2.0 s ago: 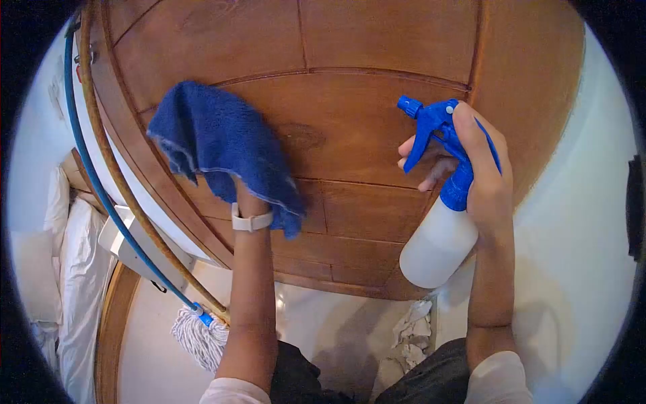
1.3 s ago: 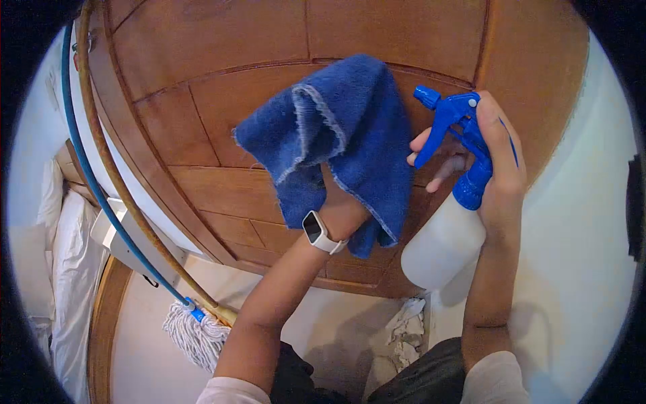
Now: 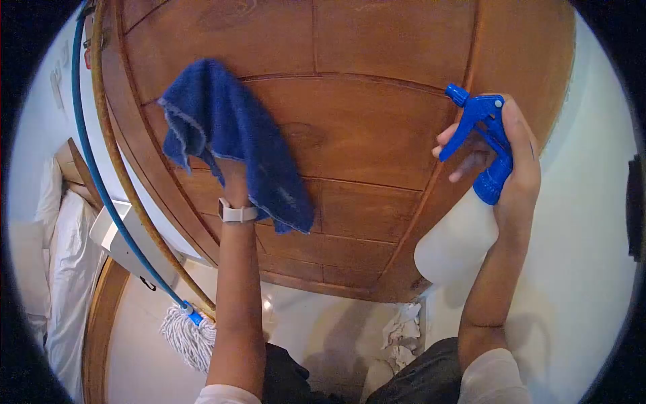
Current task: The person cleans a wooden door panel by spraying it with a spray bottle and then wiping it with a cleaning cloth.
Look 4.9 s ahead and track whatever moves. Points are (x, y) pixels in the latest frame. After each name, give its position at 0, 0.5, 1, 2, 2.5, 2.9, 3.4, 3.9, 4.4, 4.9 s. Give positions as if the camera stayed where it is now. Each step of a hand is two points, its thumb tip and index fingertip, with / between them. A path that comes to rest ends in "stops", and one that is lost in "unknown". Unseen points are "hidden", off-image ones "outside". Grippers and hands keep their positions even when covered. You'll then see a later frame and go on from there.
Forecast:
blue cleaning cloth: (232, 131) (194, 155) (254, 130) (231, 132) (189, 149) (235, 132) (378, 182) (298, 141) (188, 164) (223, 137)
white spray bottle with blue trigger: (476, 202) (482, 197) (475, 197) (444, 210) (443, 212) (450, 208) (478, 192) (473, 194) stops
left hand: (238, 135)/(227, 119) (201, 142)/(180, 133) (298, 137)/(270, 106) (243, 127)/(222, 103) (199, 138)/(195, 128) (248, 116)/(225, 97) (412, 212)/(411, 173) (309, 147)/(291, 115) (200, 148)/(192, 137) (247, 130)/(227, 113)
right hand: (513, 103)/(468, 108) (512, 102)/(472, 106) (508, 104)/(467, 106) (469, 112)/(431, 120) (462, 110)/(429, 125) (478, 106)/(438, 117) (506, 100)/(468, 104) (498, 98)/(463, 102) (490, 96)/(457, 102) (495, 95)/(454, 102)

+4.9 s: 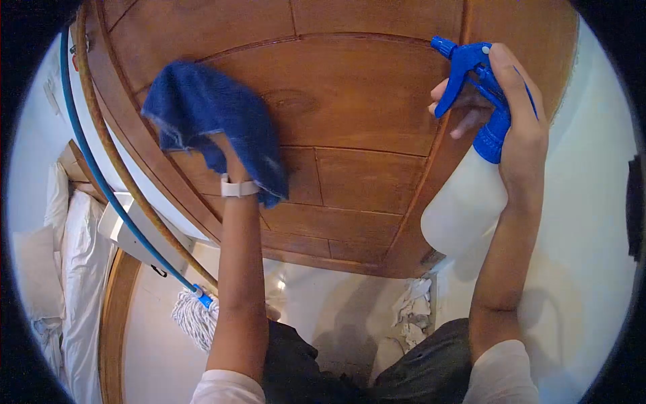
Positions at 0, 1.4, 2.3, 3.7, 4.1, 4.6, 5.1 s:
blue cleaning cloth: (217, 116) (292, 113) (200, 140) (379, 174) (338, 171) (287, 134) (198, 133)
white spray bottle with blue trigger: (480, 162) (480, 157) (469, 173) (464, 174) (459, 177) (450, 168) (461, 163)
left hand: (241, 107)/(219, 92) (316, 127)/(306, 92) (187, 122)/(195, 112) (406, 215)/(409, 172) (355, 197)/(363, 171) (301, 141)/(276, 103) (212, 118)/(185, 110)
right hand: (501, 49)/(455, 60) (512, 43)/(445, 55) (503, 50)/(445, 66) (510, 56)/(439, 60) (500, 49)/(437, 65) (481, 49)/(425, 66) (500, 47)/(433, 57)

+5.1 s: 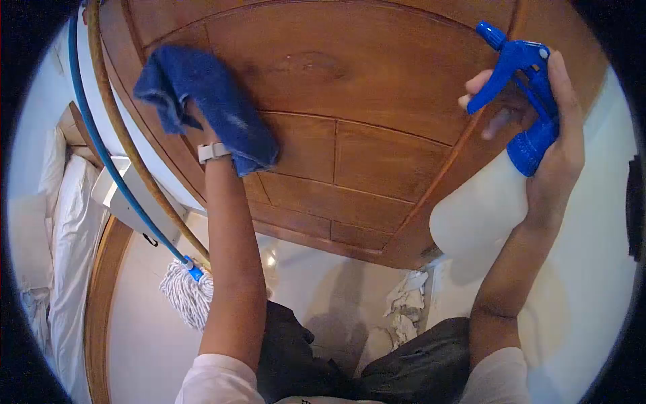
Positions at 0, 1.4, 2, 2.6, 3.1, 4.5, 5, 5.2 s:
blue cleaning cloth: (207, 96) (327, 75) (211, 96) (211, 100) (265, 71) (264, 98) (201, 109) (198, 112)
white spray bottle with blue trigger: (507, 167) (505, 169) (503, 166) (504, 161) (496, 156) (490, 158) (493, 164) (496, 168)
left hand: (225, 81)/(196, 70) (364, 85)/(337, 39) (217, 87)/(195, 74) (219, 79)/(204, 66) (324, 80)/(295, 43) (282, 104)/(262, 72) (217, 91)/(192, 76) (215, 90)/(191, 75)
right hand: (564, 67)/(495, 54) (555, 68)/(494, 61) (549, 64)/(488, 58) (550, 60)/(489, 58) (538, 58)/(484, 57) (529, 57)/(480, 55) (529, 56)/(483, 53) (526, 59)/(484, 60)

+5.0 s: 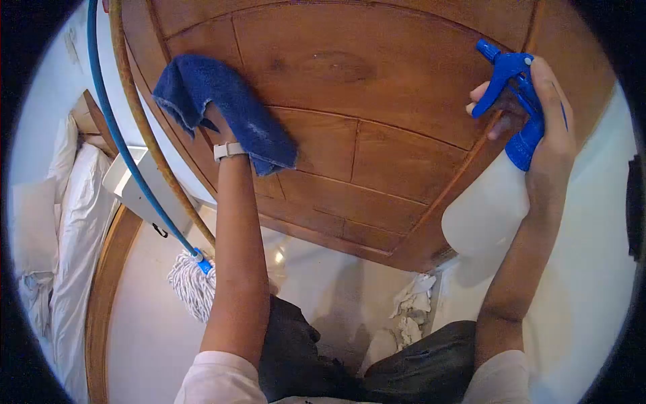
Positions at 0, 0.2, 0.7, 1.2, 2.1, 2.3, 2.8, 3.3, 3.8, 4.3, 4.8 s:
blue cleaning cloth: (222, 101) (219, 105) (256, 78) (377, 151) (264, 170) (291, 166) (241, 118) (229, 120) (271, 123) (234, 112) (250, 95)
white spray bottle with blue trigger: (507, 164) (509, 167) (502, 181) (493, 191) (425, 182) (420, 180) (400, 149) (444, 164) (431, 163) (434, 166) (453, 163)
left hand: (239, 84)/(214, 69) (237, 83)/(213, 68) (304, 74)/(270, 44) (402, 185)/(405, 140) (293, 170)/(283, 156) (322, 168)/(309, 147) (262, 116)/(255, 102) (240, 116)/(243, 107) (282, 111)/(280, 97) (233, 115)/(242, 107) (258, 96)/(257, 87)
right hand: (540, 64)/(499, 60) (538, 66)/(500, 66) (536, 73)/(499, 79) (540, 97)/(497, 87) (447, 103)/(425, 104) (451, 99)/(424, 99) (426, 45)/(395, 53) (474, 77)/(442, 77) (456, 84)/(431, 83) (455, 85)/(431, 86) (480, 87)/(450, 85)

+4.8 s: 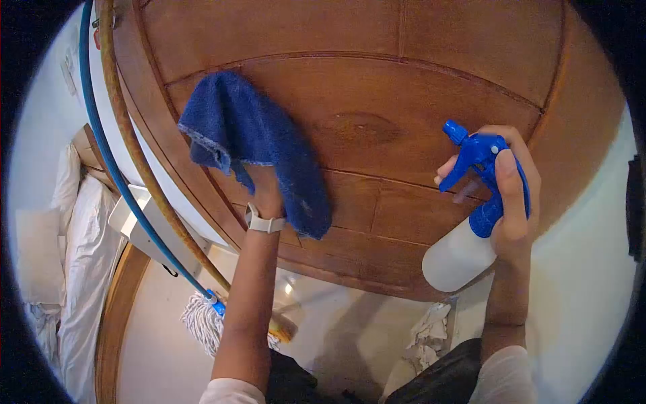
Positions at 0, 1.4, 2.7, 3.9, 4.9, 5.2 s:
blue cleaning cloth: (257, 141) (417, 154) (238, 161) (364, 159) (257, 194) (281, 232)
white spray bottle with blue trigger: (477, 224) (550, 216) (504, 242) (499, 227) (444, 234) (420, 243)
left hand: (265, 142)/(263, 132) (456, 183)/(459, 135) (273, 142)/(242, 120) (412, 185)/(397, 136) (289, 191)/(265, 173) (297, 221)/(277, 209)
right hand: (506, 145)/(473, 137) (597, 133)/(553, 117) (537, 143)/(499, 143) (542, 132)/(498, 125) (466, 142)/(432, 136) (436, 149)/(406, 146)

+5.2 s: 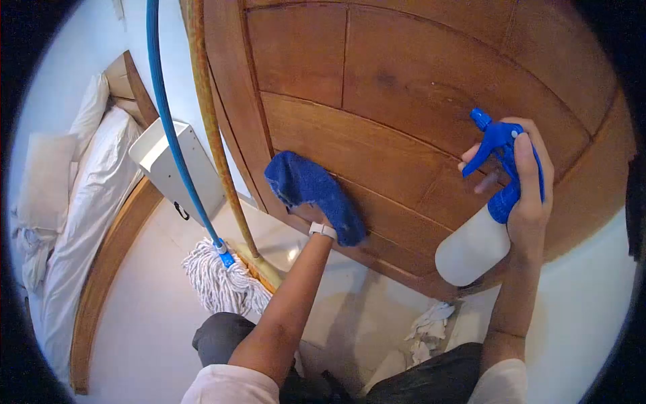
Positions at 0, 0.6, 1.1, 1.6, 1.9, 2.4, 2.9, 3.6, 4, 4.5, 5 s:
blue cleaning cloth: (315, 192) (312, 124) (311, 177) (313, 141) (315, 204) (316, 125) (315, 202) (319, 179) (314, 218) (319, 179) (319, 213)
white spray bottle with blue trigger: (493, 214) (481, 209) (473, 210) (468, 207) (471, 205) (470, 203) (467, 204) (461, 208) stops
left hand: (334, 184)/(316, 169) (335, 126)/(311, 103) (319, 171)/(297, 158) (337, 154)/(318, 137) (333, 197)/(319, 186) (341, 133)/(329, 118) (332, 193)/(325, 184) (341, 175)/(334, 162) (320, 195)/(315, 187) (346, 183)/(343, 170) (334, 198)/(331, 190)
right hand: (525, 134)/(494, 126) (515, 134)/(483, 126) (500, 138)/(474, 132) (498, 138)/(472, 131) (502, 134)/(473, 127) (501, 130)/(472, 124) (495, 130)/(468, 124) (490, 134)/(462, 130) (490, 139)/(463, 133) (496, 134)/(467, 128) (495, 134)/(464, 133)

